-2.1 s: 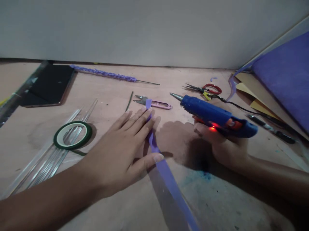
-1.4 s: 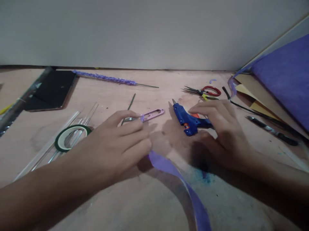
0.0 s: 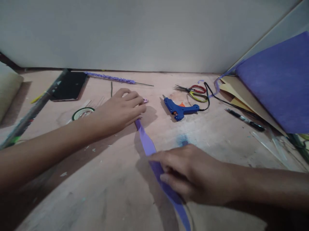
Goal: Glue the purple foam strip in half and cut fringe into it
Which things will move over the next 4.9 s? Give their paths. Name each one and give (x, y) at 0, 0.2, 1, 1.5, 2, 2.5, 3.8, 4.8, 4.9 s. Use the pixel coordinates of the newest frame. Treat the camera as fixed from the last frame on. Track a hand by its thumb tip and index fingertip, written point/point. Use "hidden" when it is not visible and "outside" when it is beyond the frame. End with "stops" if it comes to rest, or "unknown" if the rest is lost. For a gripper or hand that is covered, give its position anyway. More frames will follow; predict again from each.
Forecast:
purple foam strip: (153, 157) (153, 159) (138, 161) (138, 156) (141, 148) stops
blue hot glue gun: (178, 110) (178, 110) (178, 110) (178, 110) (177, 111) (180, 127) (171, 129) stops
left hand: (141, 112)/(140, 119) (140, 113)/(141, 118) (147, 126)/(154, 112) (137, 122)/(146, 111) (139, 124)/(147, 114) stops
right hand: (162, 175)/(146, 162) (164, 190)/(151, 178) outside (187, 113)/(175, 104) (185, 115)/(175, 110) (173, 129)/(168, 123) (169, 130)/(168, 128) (167, 131)/(172, 127) (167, 131)/(172, 128)

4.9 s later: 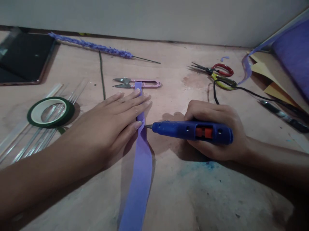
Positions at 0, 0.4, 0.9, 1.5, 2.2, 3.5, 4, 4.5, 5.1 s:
blue hot glue gun: (191, 131) (192, 132) (192, 134) (193, 136) (196, 139) (198, 144) (199, 145) (200, 148) (199, 152)
right hand: (184, 137)/(194, 133) (183, 137)/(195, 134) (183, 139)/(193, 135) (182, 142)/(192, 137) (184, 145)/(194, 140) (186, 149)/(191, 139) (184, 150)/(192, 142) (189, 155)/(193, 143) (207, 170)/(193, 145)

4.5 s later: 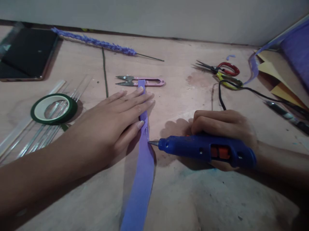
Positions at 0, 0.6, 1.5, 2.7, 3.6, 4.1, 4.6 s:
purple foam strip: (145, 162) (143, 163) (141, 165) (145, 169) (144, 191) (191, 193) (217, 216)
blue hot glue gun: (205, 149) (205, 153) (206, 163) (256, 110) (255, 106) stops
left hand: (145, 123)/(157, 102) (148, 127)/(159, 102) (147, 126)/(156, 101) (146, 123)/(156, 102) (134, 132)/(124, 128) (117, 173)/(109, 174) (138, 195)/(112, 211)
right hand: (193, 156)/(197, 143) (213, 172)/(196, 145) (187, 161)/(196, 153) (232, 116)/(228, 102) (165, 149)/(155, 138) unknown

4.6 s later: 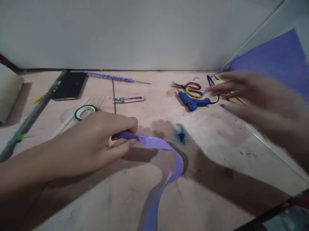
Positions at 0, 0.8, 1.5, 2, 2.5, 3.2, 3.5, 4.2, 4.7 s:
purple foam strip: (169, 148) (167, 131) (158, 137) (156, 139) (155, 139) (154, 141) (153, 140) (146, 152) (149, 153)
left hand: (133, 138)/(122, 147) (140, 139)/(138, 145) (140, 143)/(142, 143) (140, 145)/(146, 144) (138, 146)/(146, 145) (138, 146)/(146, 145) (138, 146)/(139, 151) (141, 154)/(140, 158) (140, 154)/(140, 163)
right hand: (215, 104)/(208, 78) (173, 148)/(160, 111) (149, 150)/(158, 141) (151, 148)/(158, 143) (151, 148)/(160, 145) (153, 144)/(160, 146) (151, 150)/(151, 139) (150, 149)/(152, 152) (150, 152)/(151, 153)

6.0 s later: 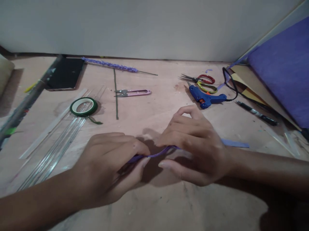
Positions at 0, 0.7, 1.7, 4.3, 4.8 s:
purple foam strip: (163, 151) (156, 153) (157, 147) (146, 142) (169, 149)
left hand: (145, 156)/(145, 162) (144, 153)/(143, 161) (136, 148)/(137, 157) (118, 91)/(120, 79) (142, 144)/(152, 149)
right hand: (159, 162)/(162, 153) (155, 156)/(163, 157) (154, 148)/(165, 148) (144, 146)/(166, 150) (201, 64)/(203, 64)

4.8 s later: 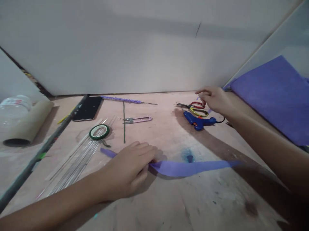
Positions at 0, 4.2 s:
purple foam strip: (170, 169) (154, 188)
left hand: (146, 165)/(156, 169) (155, 159)/(160, 152)
right hand: (192, 95)/(194, 94) (133, 121)/(136, 124)

